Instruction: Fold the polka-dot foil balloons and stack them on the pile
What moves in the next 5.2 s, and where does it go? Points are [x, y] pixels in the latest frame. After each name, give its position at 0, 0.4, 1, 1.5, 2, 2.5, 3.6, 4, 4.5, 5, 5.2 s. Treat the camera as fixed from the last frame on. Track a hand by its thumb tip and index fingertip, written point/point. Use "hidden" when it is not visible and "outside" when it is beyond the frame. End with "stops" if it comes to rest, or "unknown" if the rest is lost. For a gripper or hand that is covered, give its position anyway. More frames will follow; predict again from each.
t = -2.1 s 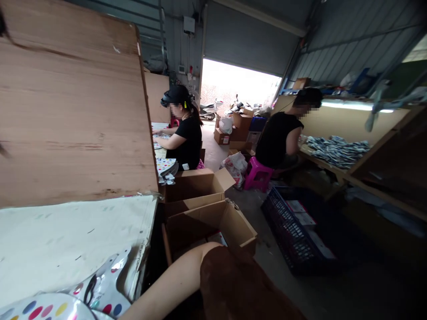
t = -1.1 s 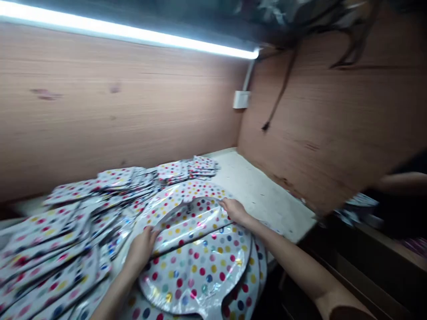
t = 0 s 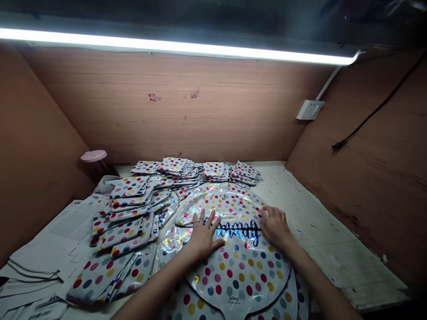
polka-dot foil birthday balloon: [223, 213] [223, 212] [218, 261] [223, 252] [221, 247] [221, 243] [227, 272] [221, 269] [215, 241] [215, 246] [216, 242]
left hand: [224, 239]/[223, 217] [190, 214]/[195, 208] [153, 292]/[167, 281] [168, 247]/[165, 260] [220, 260]/[218, 235] [240, 276]/[232, 240] [231, 293]/[244, 275] [205, 273]/[213, 272] [202, 255]/[196, 242] [204, 251]/[203, 246] [216, 257]/[210, 244]
right hand: [261, 223]/[257, 215] [265, 220]/[255, 214] [284, 296]/[266, 291] [276, 244]/[278, 251] [256, 228]/[261, 235] [275, 247]/[284, 242] outside/[233, 307] [246, 306]/[225, 281] [226, 236]/[224, 229] [219, 270]/[214, 247] [234, 274]/[223, 261]

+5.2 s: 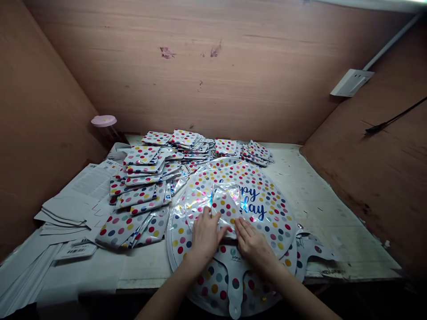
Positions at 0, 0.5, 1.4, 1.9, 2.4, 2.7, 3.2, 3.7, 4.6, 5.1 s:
polka-dot foil birthday balloon: [226, 213] [233, 232] [220, 218] [227, 143] stops
polka-dot foil birthday balloon: [242, 204] [242, 204] [242, 204] [242, 204] [242, 204] [246, 207] [231, 190] [235, 186] [237, 167] [240, 168]
left hand: [225, 226]/[220, 214] [216, 238]/[223, 227] [220, 214]/[213, 214] [220, 142]/[216, 140] [237, 154]/[234, 145] [232, 249]/[237, 217] [227, 301]/[234, 254] [227, 204]/[228, 188] [208, 159]/[205, 155] [248, 173]/[244, 168]
right hand: [241, 241]/[231, 229] [248, 249]/[241, 243] [221, 223]/[219, 202] [246, 260]/[243, 240] [250, 265]/[239, 257] [249, 247]/[252, 251] [245, 182]/[245, 186] [250, 202]/[244, 192] [261, 169]/[264, 168] [271, 169]/[268, 168]

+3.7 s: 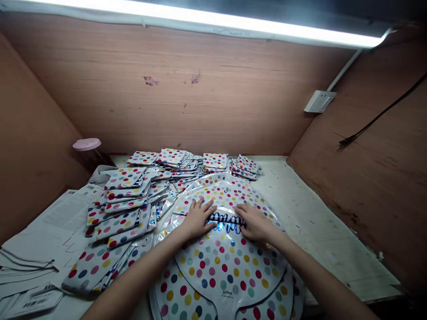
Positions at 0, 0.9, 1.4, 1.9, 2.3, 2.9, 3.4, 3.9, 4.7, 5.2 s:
polka-dot foil birthday balloon: [223, 204] [225, 183] [228, 184] [229, 261] [224, 284] [223, 284] [219, 288] [222, 269] [213, 282] [218, 297]
polka-dot foil birthday balloon: [229, 251] [229, 251] [229, 251] [252, 237] [235, 232] [235, 230] [228, 225] stops
left hand: [216, 223]/[218, 206] [196, 176]/[193, 171] [237, 188]/[233, 183] [219, 271]/[234, 270] outside outside outside [202, 300]/[209, 296] [199, 305]/[206, 282] [198, 316]/[212, 309]
right hand: [240, 220]/[234, 208] [251, 182]/[254, 180] [259, 183]/[257, 181] [258, 221]/[260, 202] [225, 230]/[220, 222] [245, 186]/[249, 188] [220, 213]/[208, 210] [233, 314]/[226, 305] [216, 297]/[206, 263] outside

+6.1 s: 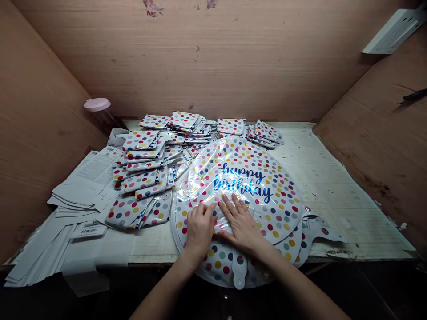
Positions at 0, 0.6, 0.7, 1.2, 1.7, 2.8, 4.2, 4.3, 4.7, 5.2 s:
polka-dot foil birthday balloon: [223, 220] [224, 224] [225, 226] [221, 154] [233, 120] [231, 124] stops
polka-dot foil birthday balloon: [244, 188] [244, 188] [244, 188] [244, 188] [244, 188] [239, 219] [237, 194] [237, 190] [236, 175] [234, 171]
left hand: [216, 216]/[218, 205] [220, 219]/[213, 217] [221, 222]/[214, 226] [208, 154]/[198, 142] [239, 141]/[237, 130] [185, 257]/[198, 249] [182, 201]/[190, 198] [184, 195]/[190, 193] [193, 166]/[192, 164] [244, 188]/[247, 174]
right hand: [218, 230]/[218, 202] [234, 244]/[227, 216] [234, 249]/[227, 217] [245, 227]/[248, 206] [253, 243]/[242, 233] [268, 281]/[257, 270] [296, 216]/[290, 214] [296, 206]/[291, 205] [279, 169]/[279, 171] [277, 172]/[285, 168]

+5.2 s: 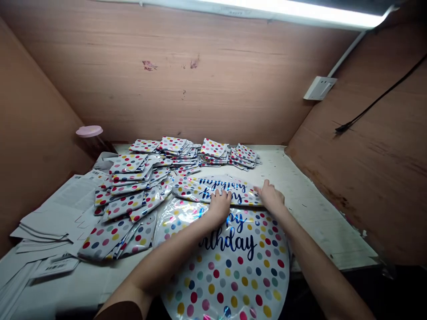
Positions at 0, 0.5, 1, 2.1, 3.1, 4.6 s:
polka-dot foil birthday balloon: [219, 191] [230, 231] [220, 205] [221, 204] [213, 216] [147, 143]
left hand: [228, 208]/[231, 194] [225, 234]/[237, 231] [209, 219]/[211, 220] [219, 231]/[216, 205] [206, 212]/[205, 209] [168, 156]/[166, 149]
right hand: [256, 191]/[263, 187] [239, 246]/[229, 241] [232, 221]/[228, 225] [232, 229]/[221, 220] [206, 235]/[207, 209] unknown

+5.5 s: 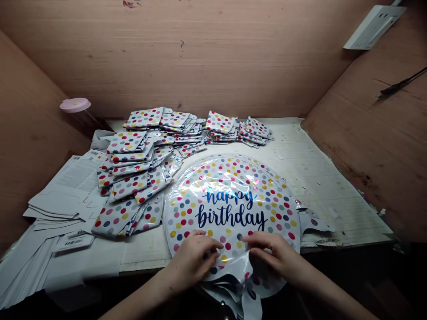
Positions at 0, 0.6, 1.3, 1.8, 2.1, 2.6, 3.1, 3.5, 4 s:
polka-dot foil birthday balloon: [232, 216] [226, 192] [229, 191] [230, 185] [227, 186] [231, 181] [233, 169] [230, 166] [241, 219]
left hand: [220, 263]/[224, 251] [187, 222]/[183, 199] [179, 205]/[173, 184] [177, 207]/[190, 198] [182, 203]/[187, 199] [187, 177]/[189, 179] [223, 171]/[222, 155] [234, 159]/[235, 159] [233, 212]/[245, 211]
right hand: [251, 248]/[249, 252] [245, 174]/[246, 177] [291, 219]/[278, 207] [286, 204]/[276, 200] [284, 214]/[273, 216] [283, 190]/[279, 192] [262, 163]/[263, 162] [254, 183]/[250, 178] [254, 219]/[253, 208]

